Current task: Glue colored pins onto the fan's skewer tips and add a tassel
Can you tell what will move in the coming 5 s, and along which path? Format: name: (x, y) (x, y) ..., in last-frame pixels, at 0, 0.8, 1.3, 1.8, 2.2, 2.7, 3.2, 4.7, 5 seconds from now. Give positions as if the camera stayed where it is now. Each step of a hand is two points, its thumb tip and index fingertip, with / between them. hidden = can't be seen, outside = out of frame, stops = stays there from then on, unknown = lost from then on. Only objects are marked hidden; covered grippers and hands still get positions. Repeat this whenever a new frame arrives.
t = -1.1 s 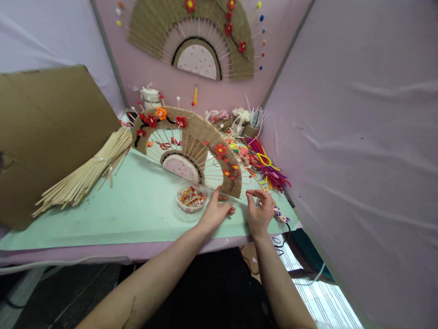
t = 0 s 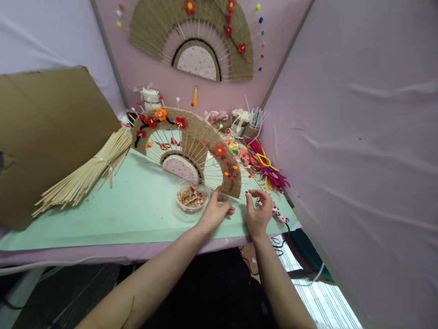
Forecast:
colorful patterned hot glue gun: (278, 214) (278, 214) (278, 214) (278, 214) (278, 214) (278, 214) (278, 214) (277, 216) (264, 224)
left hand: (231, 204)/(220, 185) (232, 221)/(225, 199) (192, 186)/(194, 190) (195, 194)/(198, 200) stops
right hand: (248, 194)/(253, 192) (258, 200)/(260, 195) (263, 205)/(263, 201) (266, 206)/(265, 203) (269, 207)/(269, 204) (266, 207)/(265, 204) (273, 203)/(272, 201) (275, 228)/(260, 218) (267, 238)/(253, 232)

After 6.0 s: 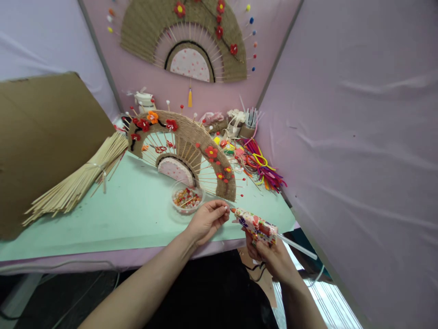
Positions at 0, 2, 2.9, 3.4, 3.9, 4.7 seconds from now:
colorful patterned hot glue gun: (257, 227) hidden (254, 226) (252, 226) (274, 203) (270, 208)

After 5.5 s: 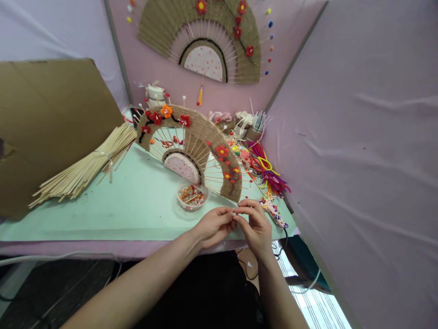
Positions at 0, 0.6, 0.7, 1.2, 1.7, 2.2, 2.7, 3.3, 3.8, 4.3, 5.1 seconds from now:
small red bead pin: (233, 212) (235, 211) (236, 211) (246, 210) (248, 205) stops
left hand: (235, 213)/(236, 215) (236, 210)/(238, 214) (236, 210)/(238, 215) (233, 204)/(240, 213) (233, 203)/(240, 215) (234, 203)/(239, 215) (234, 203)/(239, 216) (235, 204)/(239, 214) (237, 215)/(227, 195) (229, 210)/(220, 186) (229, 210)/(222, 188)
right hand: (237, 215)/(235, 211) (239, 213)/(237, 212) (240, 213)/(238, 212) (251, 209)/(248, 207) (250, 203)/(251, 204) (247, 203)/(244, 204) (246, 203)/(244, 204) (245, 203)/(243, 204) (245, 203)/(243, 204) (246, 203)/(244, 203) (248, 202)/(245, 200)

